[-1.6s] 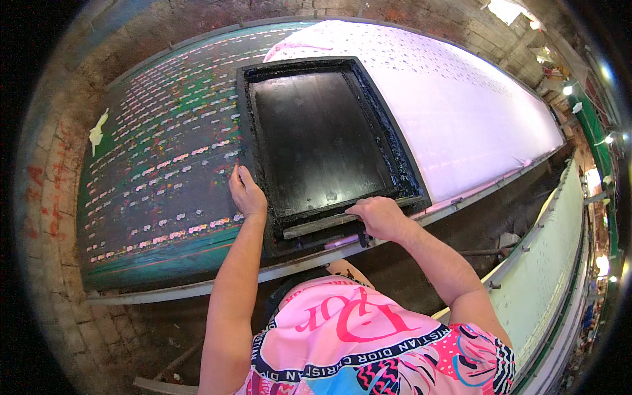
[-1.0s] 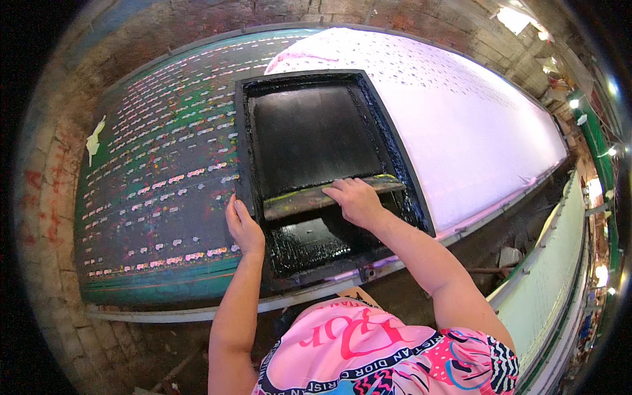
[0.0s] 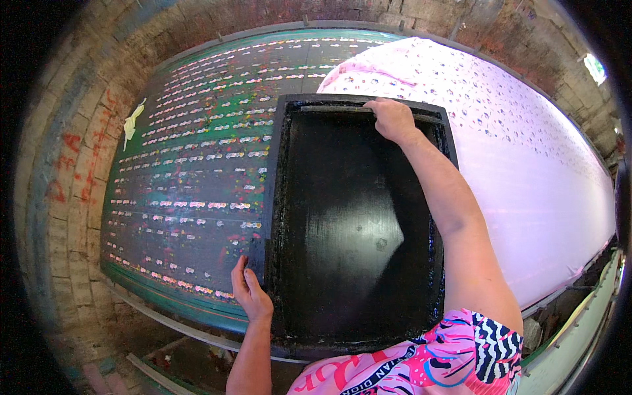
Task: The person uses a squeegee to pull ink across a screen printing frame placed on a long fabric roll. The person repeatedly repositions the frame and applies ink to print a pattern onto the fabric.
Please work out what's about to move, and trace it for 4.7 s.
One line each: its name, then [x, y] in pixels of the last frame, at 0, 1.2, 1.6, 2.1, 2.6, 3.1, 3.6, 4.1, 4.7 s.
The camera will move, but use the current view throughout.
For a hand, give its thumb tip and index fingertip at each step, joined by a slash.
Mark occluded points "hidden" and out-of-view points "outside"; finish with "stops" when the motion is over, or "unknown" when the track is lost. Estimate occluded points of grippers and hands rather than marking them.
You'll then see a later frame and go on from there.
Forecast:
black screen printing frame: [360, 209] [358, 228] [369, 229] [374, 236] [372, 229] [380, 230] [457, 234] [535, 219] [548, 219]
paint-stained wooden squeegee: [367, 111] [366, 296] [361, 340] [371, 347] stops
left hand: [245, 269]/[242, 257] [256, 244]/[251, 234] [276, 246]/[256, 236] [257, 241]/[243, 239] [257, 247]/[246, 245] [254, 248]/[246, 241] [319, 243]/[312, 236] [478, 244]/[471, 243] [505, 249]/[500, 250]
right hand: [381, 117]/[367, 106] [378, 301]/[368, 290] [354, 348]/[360, 327] [423, 328]/[432, 311] [450, 280]/[455, 262] [470, 282]/[465, 261] [528, 262]/[524, 240] [564, 245]/[556, 233] [572, 248]/[565, 237]

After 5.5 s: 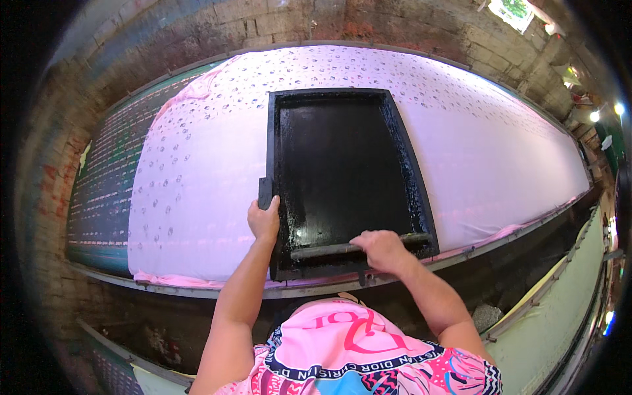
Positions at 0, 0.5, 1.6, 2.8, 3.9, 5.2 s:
black screen printing frame: [346, 176] [337, 171] [336, 158] [334, 162] [345, 173] [392, 160]
paint-stained wooden squeegee: [361, 247] [356, 249] [330, 106] [364, 209] [340, 255] [340, 255]
left hand: [276, 198]/[267, 204] [255, 197]/[257, 190] [257, 204]/[249, 200] [278, 194]/[259, 189] [266, 196]/[251, 206] [281, 185]/[275, 183]
right hand: [367, 251]/[355, 243] [357, 253]/[346, 243] [332, 103]/[321, 100] [367, 210]/[354, 208] [414, 215]/[416, 197] [464, 172]/[454, 160]

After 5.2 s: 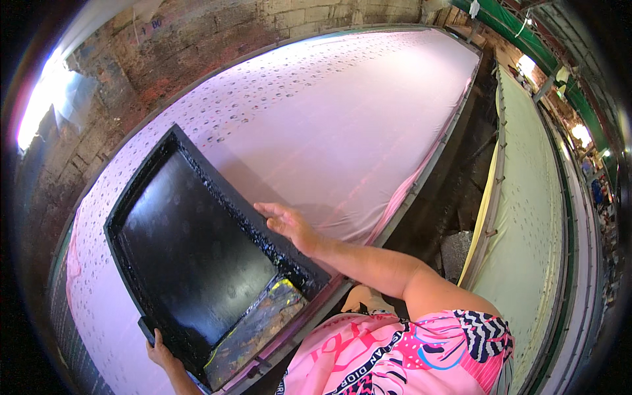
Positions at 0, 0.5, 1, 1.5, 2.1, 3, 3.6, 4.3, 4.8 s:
black screen printing frame: [202, 255] [290, 157] [328, 135] [334, 135] [328, 150] [333, 144] [332, 143] [319, 137] [326, 144]
paint-stained wooden squeegee: [257, 332] [257, 332] [257, 332] [257, 332] [399, 181] [387, 179] [314, 126] [278, 100] [303, 108]
left hand: [156, 329]/[154, 327] [230, 240]/[223, 242] [289, 206]/[280, 207] [295, 200]/[285, 202] [298, 200]/[288, 206] [291, 200]/[283, 199] [299, 205]/[287, 206] [306, 200]/[290, 208] [299, 203]/[286, 208]
right hand: [265, 221]/[256, 205] [361, 128]/[347, 126] [395, 119]/[384, 119] [396, 119]/[384, 119] [412, 187]/[400, 180] [393, 179]/[381, 179] [317, 128]/[307, 129] [284, 99]/[273, 101] [309, 110]/[299, 114]

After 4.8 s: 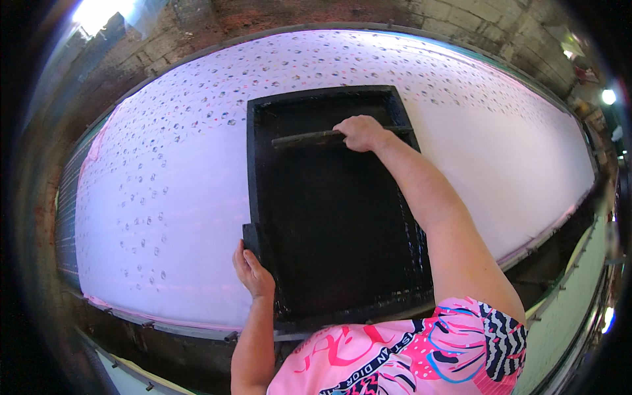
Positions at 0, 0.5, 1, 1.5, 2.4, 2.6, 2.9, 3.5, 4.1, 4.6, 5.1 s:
black screen printing frame: [336, 197] [338, 206] [342, 201] [348, 203] [351, 201] [360, 196] [415, 191] [505, 170] [515, 170] [495, 173] [507, 175]
paint-stained wooden squeegee: [343, 133] [362, 256] [367, 299] [373, 303] [373, 303] [373, 303] [373, 303] [373, 303] [373, 303] [373, 303] [508, 226]
left hand: [246, 250]/[241, 241] [261, 234]/[243, 228] [262, 232]/[243, 227] [248, 235]/[238, 239] [248, 239]/[243, 241] [247, 238]/[245, 240] [293, 223]/[288, 220] [451, 197]/[445, 196] [478, 200]/[471, 199] [471, 201]/[463, 201] [480, 192]/[464, 191]
right hand: [350, 139]/[338, 136] [373, 261]/[357, 254] [355, 316]/[357, 293] [425, 257]/[428, 235] [443, 230]/[437, 216] [448, 228]/[440, 208] [495, 208]/[483, 190] [539, 188]/[533, 179] [543, 192]/[538, 183] [533, 247]/[533, 234] [528, 229]/[521, 225]

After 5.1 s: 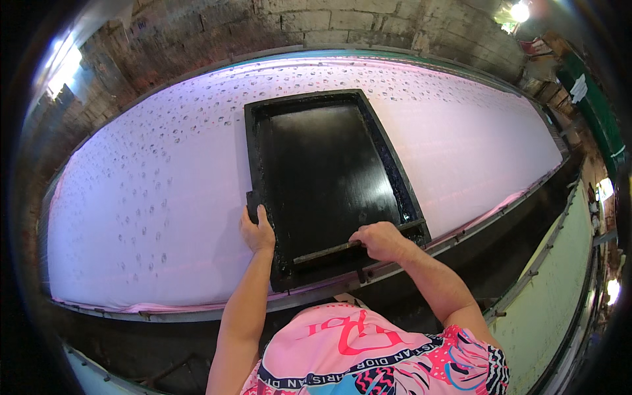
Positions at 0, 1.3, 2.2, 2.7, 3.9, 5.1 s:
black screen printing frame: [326, 178] [321, 176] [316, 172] [324, 178] [333, 178] [375, 164]
paint-stained wooden squeegee: [359, 243] [314, 134] [316, 108] [340, 185] [486, 205] [486, 205]
left hand: [260, 206]/[249, 207] [249, 221]/[243, 216] [251, 224]/[242, 222] [252, 211]/[242, 211] [245, 216]/[234, 220] [273, 198]/[267, 197]
right hand: [367, 246]/[354, 241] [317, 138]/[307, 132] [320, 113]/[313, 109] [348, 185]/[336, 183] [402, 213]/[403, 193] [444, 164]/[435, 155]

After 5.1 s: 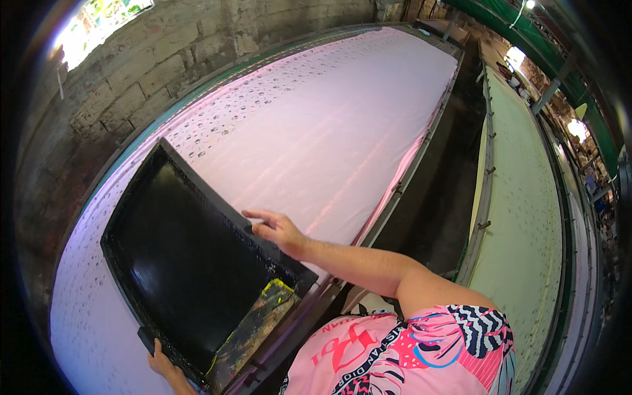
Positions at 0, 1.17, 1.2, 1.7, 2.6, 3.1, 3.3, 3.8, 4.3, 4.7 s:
black screen printing frame: [196, 267] [302, 147] [302, 145] [302, 152] [304, 158] [305, 158] [302, 160] [299, 156] [291, 153] [289, 152]
paint-stained wooden squeegee: [253, 336] [253, 336] [253, 336] [253, 336] [360, 190] [359, 195] [334, 183] [275, 139] [247, 116] [254, 112]
left hand: [156, 339]/[155, 337] [268, 221]/[259, 225] [269, 222]/[259, 225] [268, 219]/[259, 222] [262, 209]/[252, 215] [260, 213]/[252, 215] [259, 216]/[252, 218] [265, 219]/[253, 221] [269, 219]/[254, 226] [271, 217]/[256, 226]
right hand: [251, 228]/[242, 215] [377, 127]/[362, 131] [377, 126]/[362, 130] [365, 139]/[356, 137] [364, 194]/[352, 194] [363, 198]/[350, 197] [337, 186]/[326, 186] [278, 142]/[266, 142] [250, 120]/[238, 120] [256, 114]/[245, 114]

